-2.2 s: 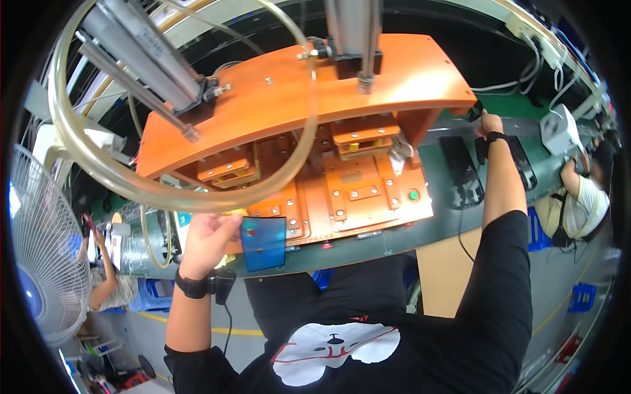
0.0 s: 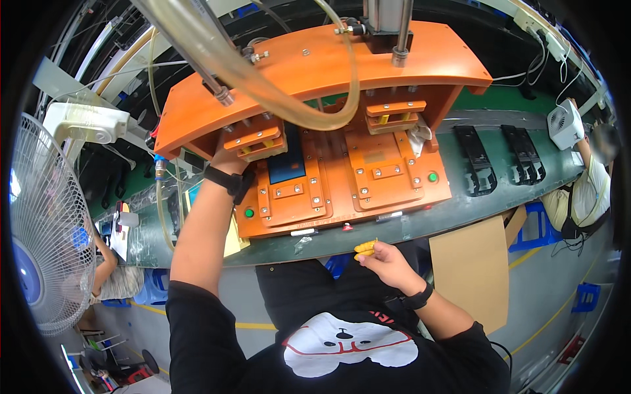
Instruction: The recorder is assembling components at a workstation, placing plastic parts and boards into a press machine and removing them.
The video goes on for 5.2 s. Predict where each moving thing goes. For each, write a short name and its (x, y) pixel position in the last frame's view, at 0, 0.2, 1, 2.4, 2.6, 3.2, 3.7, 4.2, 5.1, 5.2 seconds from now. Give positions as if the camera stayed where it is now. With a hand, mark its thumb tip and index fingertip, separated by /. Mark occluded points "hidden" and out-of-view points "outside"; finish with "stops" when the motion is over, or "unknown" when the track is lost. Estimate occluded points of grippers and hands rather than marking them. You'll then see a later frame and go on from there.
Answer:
blue adhesive film: (194, 194) (194, 194) (194, 194) (194, 194) (194, 194) (194, 194) (194, 194) (194, 194) (207, 193) (209, 198)
stack of yellow backing sheets: (229, 234) (229, 234) (229, 234) (229, 234) (229, 234) (229, 234) (229, 234) (229, 234) (213, 218) (212, 225)
left hand: (230, 117)/(244, 102) (234, 113)/(251, 104) (285, 169)/(279, 142) (135, 181)/(129, 180) (140, 177)/(138, 176) (161, 250)/(163, 245) (178, 257)/(171, 250) (243, 249)/(237, 239) (205, 244)/(207, 241) (204, 243)/(201, 241)
right hand: (359, 259)/(356, 252) (369, 258)/(366, 252) (407, 247)/(405, 240) (333, 265)/(335, 250) (330, 264)/(343, 258) (330, 268)/(339, 259) (395, 263)/(399, 257) (344, 271)/(344, 263) (233, 249)/(242, 234) (222, 269)/(224, 247)

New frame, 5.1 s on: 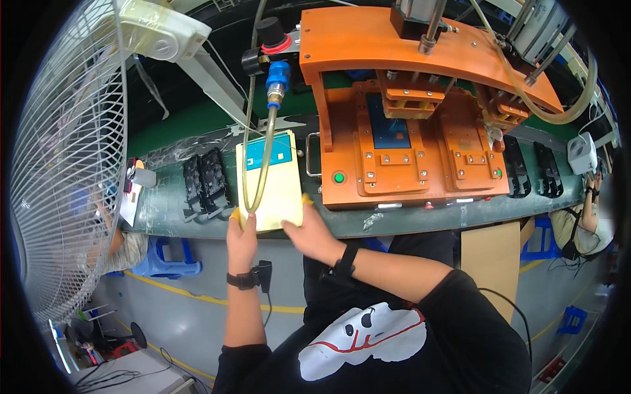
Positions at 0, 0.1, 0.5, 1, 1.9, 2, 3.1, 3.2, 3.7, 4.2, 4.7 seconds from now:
blue adhesive film: (269, 152) (272, 158) (287, 171) (272, 163) (277, 205) (278, 213) (285, 194) stops
stack of yellow backing sheets: (270, 182) (269, 190) (269, 195) (265, 199) (250, 202) (254, 204) (285, 170) stops
yellow backing sheet: (271, 183) (269, 191) (267, 195) (260, 202) (250, 202) (253, 204) (287, 165) stops
black plastic frame: hidden hidden hidden hidden hidden hidden hidden hidden (188, 166) (366, 260) (397, 140)
left hand: (248, 213)/(248, 211) (245, 211)/(238, 210) (218, 211)/(213, 202) (264, 243)/(243, 234) (228, 222)/(226, 214) (227, 215)/(224, 205) (220, 97)/(225, 94) (233, 100)/(237, 97) (164, 181)/(170, 173) (363, 316)/(354, 291) (386, 184)/(396, 142)
right hand: (286, 220)/(295, 205) (271, 244)/(276, 218) (275, 231)/(281, 217) (266, 185)/(283, 167) (282, 228)/(298, 210) (281, 246)/(293, 223) (326, 274)/(327, 257) (346, 265)/(350, 248) (390, 281)/(392, 263) (440, 278)/(439, 256) (438, 279)/(442, 268)

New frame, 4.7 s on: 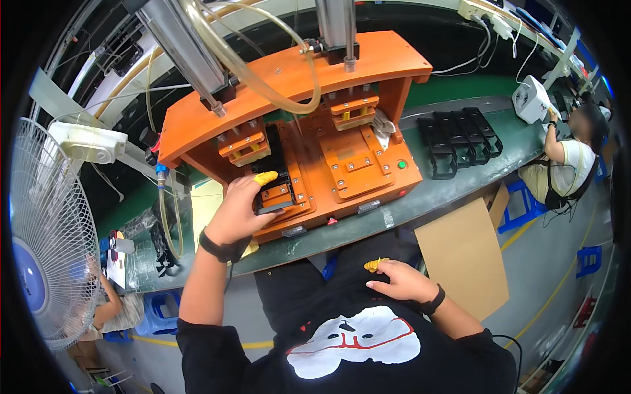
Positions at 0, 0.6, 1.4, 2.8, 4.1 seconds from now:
blue adhesive film: (215, 239) (215, 239) (222, 242) (220, 276) (279, 276)
yellow backing sheet: (210, 209) (210, 209) (210, 209) (219, 252) (435, 312)
left hand: (277, 214)/(275, 177) (268, 238)/(248, 193) (245, 250)/(228, 242) (207, 279)/(206, 275) (246, 266)/(246, 261)
right hand: (370, 285)/(376, 273) (343, 286)/(348, 271) (267, 273)/(263, 263) (241, 265)/(248, 272) (443, 322)/(443, 320)

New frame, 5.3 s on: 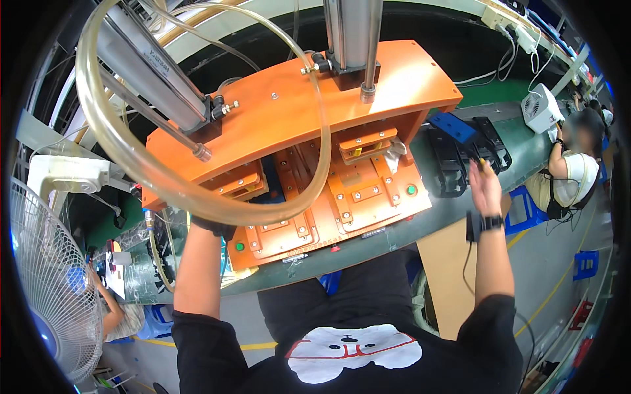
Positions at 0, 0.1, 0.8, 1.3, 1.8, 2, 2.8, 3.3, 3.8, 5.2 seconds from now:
blue adhesive film: (452, 126) (441, 117) hidden hidden hidden hidden hidden hidden hidden hidden
blue adhesive film: (211, 260) (211, 260) (211, 260) (211, 260) (211, 260) (211, 260) (211, 260) (211, 260) (211, 260) (196, 319)
black plastic frame: hidden hidden hidden hidden (151, 198) (150, 248) (261, 222) (276, 206) (273, 217) (273, 217)
left hand: (241, 180)/(240, 168) (243, 178)/(241, 166) (245, 263)/(241, 241) (166, 202)/(160, 191) (139, 187)/(142, 183) (135, 259)/(136, 250) (273, 261)/(282, 255) (275, 248)/(272, 207) (260, 275)/(238, 240) (196, 327)/(192, 316)
right hand: (488, 162)/(480, 158) (467, 135)/(460, 134) (450, 144)/(449, 149) (467, 199)/(461, 200) (462, 235)/(458, 234) (430, 233)/(428, 229) (416, 276)/(413, 271) (396, 277)/(396, 271) (375, 277)/(376, 273) (288, 283)/(278, 268)

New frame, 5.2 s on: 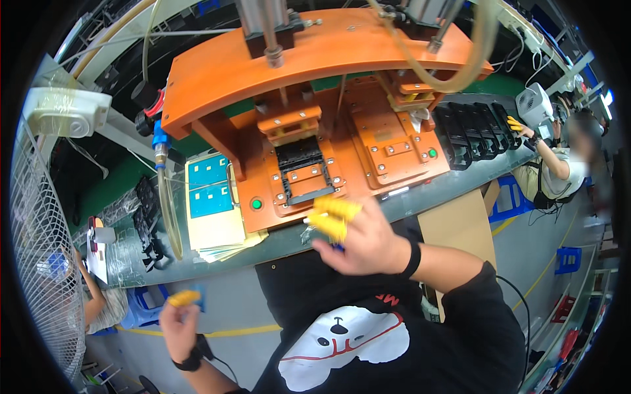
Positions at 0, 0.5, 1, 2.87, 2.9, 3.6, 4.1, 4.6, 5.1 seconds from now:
blue adhesive film: (196, 298) (305, 185) (288, 147) (287, 152) (287, 152) hidden hidden hidden hidden
blue adhesive film: (211, 200) (211, 200) (211, 200) (211, 200) (211, 200) (211, 200) (211, 200) (214, 202) (158, 208)
black plastic frame: (302, 167) (427, 194) (443, 102) hidden hidden hidden hidden hidden hidden
black plastic frame: hidden hidden hidden (326, 182) (318, 177) (302, 167) stops
left hand: (194, 308)/(189, 295) (272, 161)/(267, 145) (248, 119)/(248, 100) (317, 251)/(314, 206) (311, 244)/(305, 197) (256, 221)/(243, 194) (266, 236)/(254, 206) (241, 216)/(230, 203) (139, 210)/(138, 210)
right hand: (320, 241)/(315, 219) (480, 200)/(476, 191) (458, 107)/(451, 107) (363, 233)/(320, 217) (358, 226)/(321, 213) (355, 266)/(341, 249) (294, 276)/(289, 265) (268, 263)/(254, 246) (267, 268)/(247, 250)

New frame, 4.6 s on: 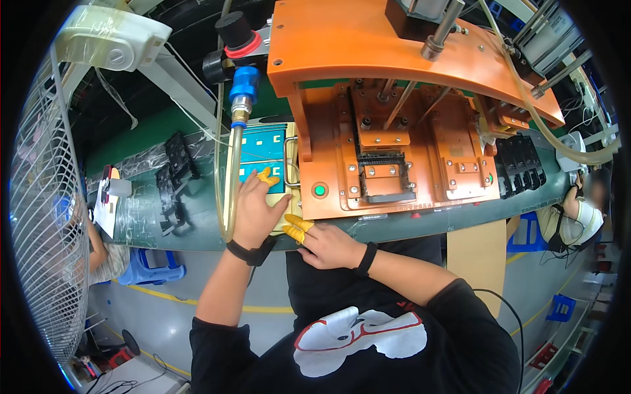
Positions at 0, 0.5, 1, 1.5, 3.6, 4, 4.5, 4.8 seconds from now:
blue adhesive film: (261, 177) (188, 171) (326, 281) (336, 143) (366, 148) hidden hidden hidden
black plastic frame: (383, 165) (383, 165) (385, 147) (522, 175) hidden hidden hidden hidden
black plastic frame: hidden hidden hidden hidden (394, 194) (373, 165) stops
left hand: (285, 198)/(276, 182) (166, 170)/(164, 169) (292, 271)/(296, 255) (305, 111)/(308, 93) (389, 258)/(388, 218) (356, 207)/(363, 161) (374, 223)/(363, 157) (327, 236)/(314, 190)
right hand: (303, 252)/(292, 232) (302, 257)/(286, 235) (397, 210)/(399, 194) (540, 212)/(536, 208) (430, 252)/(384, 230) (411, 244)/(397, 236) (394, 263)/(386, 253) (394, 259)/(388, 251)

